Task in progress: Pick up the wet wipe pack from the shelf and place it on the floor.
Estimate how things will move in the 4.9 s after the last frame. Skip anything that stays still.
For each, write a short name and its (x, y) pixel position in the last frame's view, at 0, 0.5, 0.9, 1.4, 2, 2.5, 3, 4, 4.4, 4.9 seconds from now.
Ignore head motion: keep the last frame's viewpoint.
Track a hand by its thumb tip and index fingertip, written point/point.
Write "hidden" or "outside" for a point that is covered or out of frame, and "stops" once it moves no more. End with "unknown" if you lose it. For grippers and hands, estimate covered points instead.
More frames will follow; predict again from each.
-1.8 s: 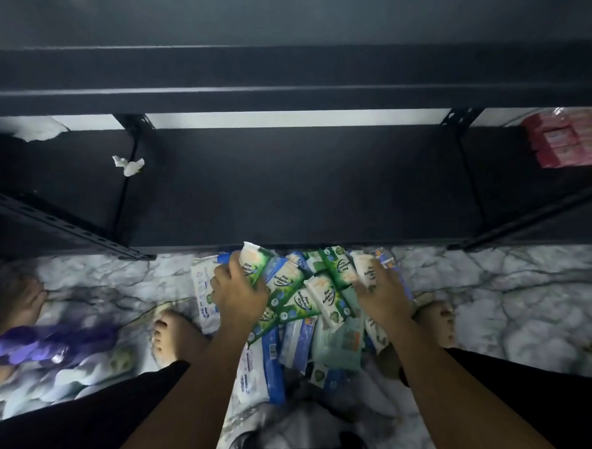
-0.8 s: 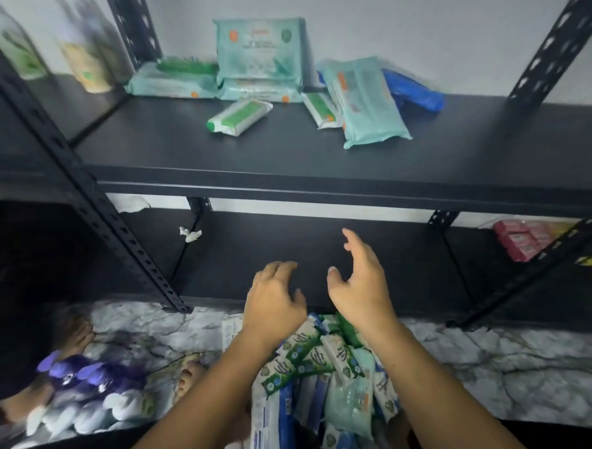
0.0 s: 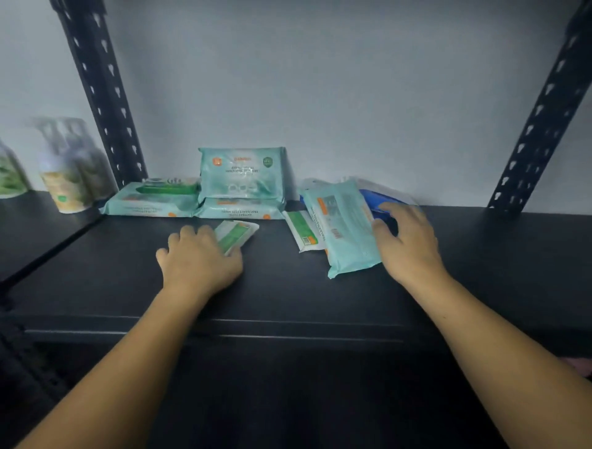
teal wet wipe pack: (344, 227) (357, 232) (356, 241) (394, 255) outside outside outside hidden hidden hidden
blue and white wipe pack: (381, 201) (378, 201) (406, 220) (510, 263) outside outside outside hidden hidden hidden
small green and white wipe pack: (233, 235) (233, 235) (233, 235) (233, 235) (233, 235) (233, 235) (233, 235) (233, 235) (263, 232) (299, 217)
left hand: (234, 244)/(207, 240) (311, 245)/(355, 200) (321, 235)/(377, 209) (365, 298)/(385, 221) outside outside outside (294, 310)/(297, 290) (271, 240)/(238, 234) (311, 216)/(281, 221)
right hand: (380, 219)/(379, 206) (385, 222)/(386, 184) (387, 233)/(407, 207) (468, 269)/(507, 255) outside outside outside (393, 301)/(378, 281) (347, 246)/(342, 212) (351, 231)/(359, 237)

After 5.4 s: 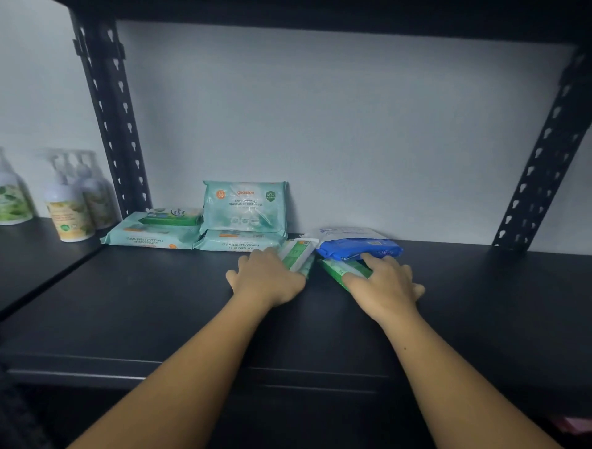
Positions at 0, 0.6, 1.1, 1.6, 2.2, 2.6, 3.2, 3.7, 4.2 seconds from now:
small green and white wipe pack: (295, 256) (283, 261) (281, 373) outside outside outside outside hidden hidden
small green and white wipe pack: (307, 265) (301, 267) (328, 371) outside hidden hidden hidden hidden hidden
small green and white wipe pack: (345, 271) (341, 278) (409, 400) outside outside outside outside hidden hidden
blue and white wipe pack: (359, 244) (359, 244) (359, 244) (359, 244) (359, 244) (359, 244) (359, 244) (359, 244) (340, 250)
left hand: (300, 271)/(276, 259) (293, 277)/(264, 264) (293, 423)/(263, 385) outside outside outside outside outside (256, 281)/(258, 253)
right hand: (352, 272)/(359, 256) (338, 282)/(349, 283) (398, 406)/(403, 396) outside outside outside outside outside/(388, 443) (340, 276)/(342, 241)

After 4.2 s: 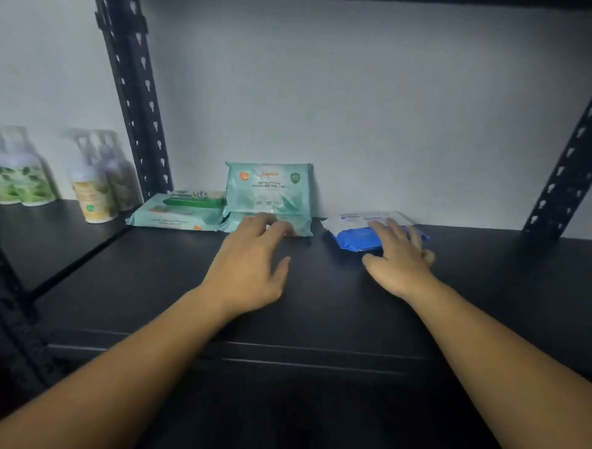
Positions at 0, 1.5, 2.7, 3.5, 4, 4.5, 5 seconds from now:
blue and white wipe pack: (370, 232) outside outside outside stops
teal wet wipe pack: (268, 188) (282, 274) outside outside stops
teal wet wipe pack: (176, 215) (176, 215) (176, 215) (176, 215) (176, 215) (189, 217) (195, 242)
teal wet wipe pack: (268, 225) (268, 225) (268, 225) (268, 225) (268, 225) (259, 217) (273, 236)
small green and white wipe pack: (194, 199) (194, 199) (194, 199) (194, 199) (194, 199) (194, 199) (202, 217)
left hand: (288, 262)/(289, 234) (308, 335)/(235, 236) outside outside (164, 305)/(181, 273) (182, 228)/(164, 210) (188, 259)/(169, 236)
right hand: (369, 259)/(370, 225) (444, 387)/(453, 370) outside outside (285, 272)/(276, 245) (253, 231)/(274, 207) (260, 248)/(291, 236)

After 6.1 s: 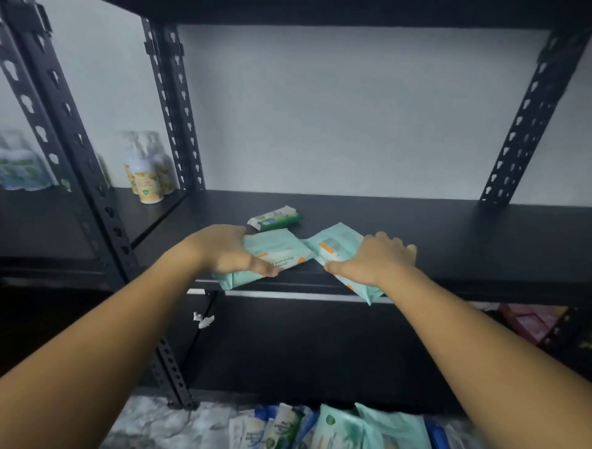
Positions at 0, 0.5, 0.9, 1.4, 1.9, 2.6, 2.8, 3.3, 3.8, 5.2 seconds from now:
teal wet wipe pack: (266, 256) (321, 385) (307, 438) (295, 436) outside outside outside outside outside (314, 436)
teal wet wipe pack: (347, 257) (403, 403) outside outside outside outside outside outside outside outside
small green and white wipe pack: (274, 218) (274, 218) (274, 218) (274, 218) (274, 218) (280, 218) (282, 222) (304, 437) outside outside
left hand: (278, 270)/(251, 252) (340, 428)/(306, 395) outside/(291, 417) outside/(295, 424) (298, 303)/(303, 286) (279, 228)/(262, 221) (283, 234)/(269, 227) outside/(289, 429) outside (301, 448)/(303, 430)
right hand: (323, 261)/(364, 247) (389, 397)/(422, 386) outside/(410, 440) outside/(403, 446) (356, 267)/(350, 255) (334, 229)/(339, 222) (344, 229)/(343, 224) (373, 369)/(366, 344) outside outside

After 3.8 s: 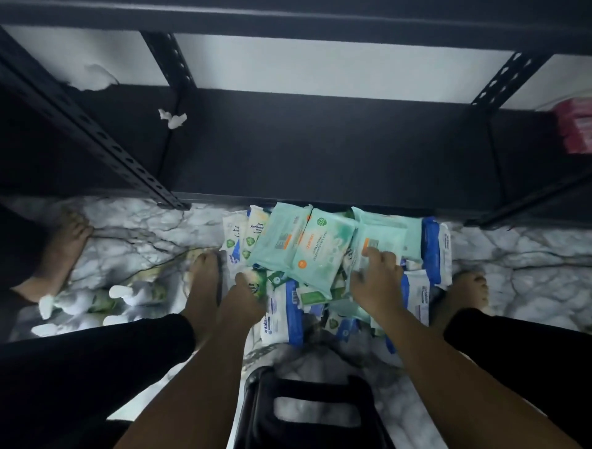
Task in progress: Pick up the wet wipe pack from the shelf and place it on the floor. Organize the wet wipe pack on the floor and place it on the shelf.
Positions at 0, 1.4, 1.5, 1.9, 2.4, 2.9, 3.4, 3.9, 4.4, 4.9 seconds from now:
teal wet wipe pack: (279, 237) (305, 231) (308, 243) (303, 245) (305, 244) (298, 226) (240, 174) (232, 152) (221, 120) (220, 120)
teal wet wipe pack: (377, 255) (370, 256) (371, 258) (381, 257) (379, 266) (365, 249) (316, 179) (300, 158) (285, 125) (285, 125)
small green and white wipe pack: (252, 282) (247, 299) stops
left hand: (270, 294)/(245, 282) (290, 242)/(293, 227) (291, 255)/(293, 236) (298, 249)/(278, 242) (291, 272)/(326, 226) (285, 240)/(302, 195) (240, 194)/(252, 155) (239, 167)/(237, 152) (230, 132)/(229, 117) (259, 158)/(250, 141)
right hand: (357, 273)/(363, 253) (381, 264)/(376, 247) (383, 266)/(384, 248) (384, 263)/(381, 257) (385, 300)/(374, 247) (379, 269)/(377, 221) (308, 197)/(304, 172) (295, 181)/(281, 164) (277, 140)/(264, 125) (327, 173)/(321, 156)

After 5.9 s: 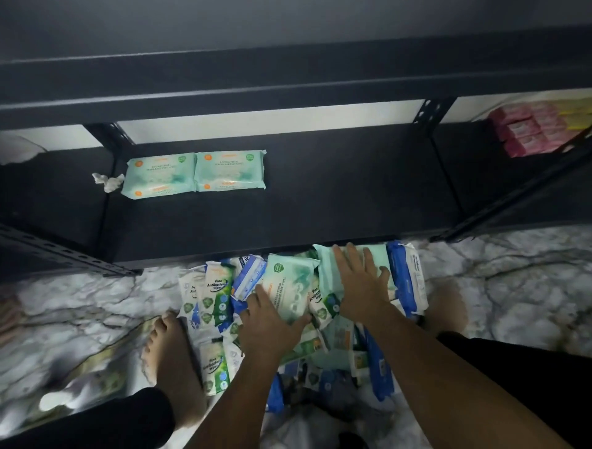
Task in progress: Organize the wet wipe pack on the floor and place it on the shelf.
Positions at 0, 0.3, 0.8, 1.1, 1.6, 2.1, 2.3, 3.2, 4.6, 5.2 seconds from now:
teal wet wipe pack: (353, 266) (354, 264) (354, 268) (333, 320) (327, 327) (297, 283) (258, 234) (220, 162) (228, 165) (228, 165)
blue and white wipe pack: (381, 363) (381, 363) (381, 363) (381, 363) (381, 363) (381, 363) (381, 363) (381, 363) (381, 363) (386, 345)
teal wet wipe pack: (288, 287) (289, 285) (277, 287) (261, 313) (270, 321) (230, 277) (192, 222) (163, 168) (150, 170) (150, 170)
left hand: (309, 311)/(254, 282) (305, 314)/(261, 284) (285, 329)/(241, 279) (264, 345)/(230, 297) (271, 350)/(244, 292) (230, 307)/(220, 249) (185, 250)/(173, 191) (164, 196)/(158, 141) (246, 243)/(235, 193) (262, 361)/(214, 351)
right hand: (332, 299)/(340, 242) (335, 296)/(334, 251) (369, 266)/(365, 246) (348, 340)/(350, 318) (335, 350)/(340, 287) (302, 313)/(317, 257) (267, 266)/(281, 215) (231, 196)/(226, 146) (364, 277)/(365, 265) (363, 346)/(398, 323)

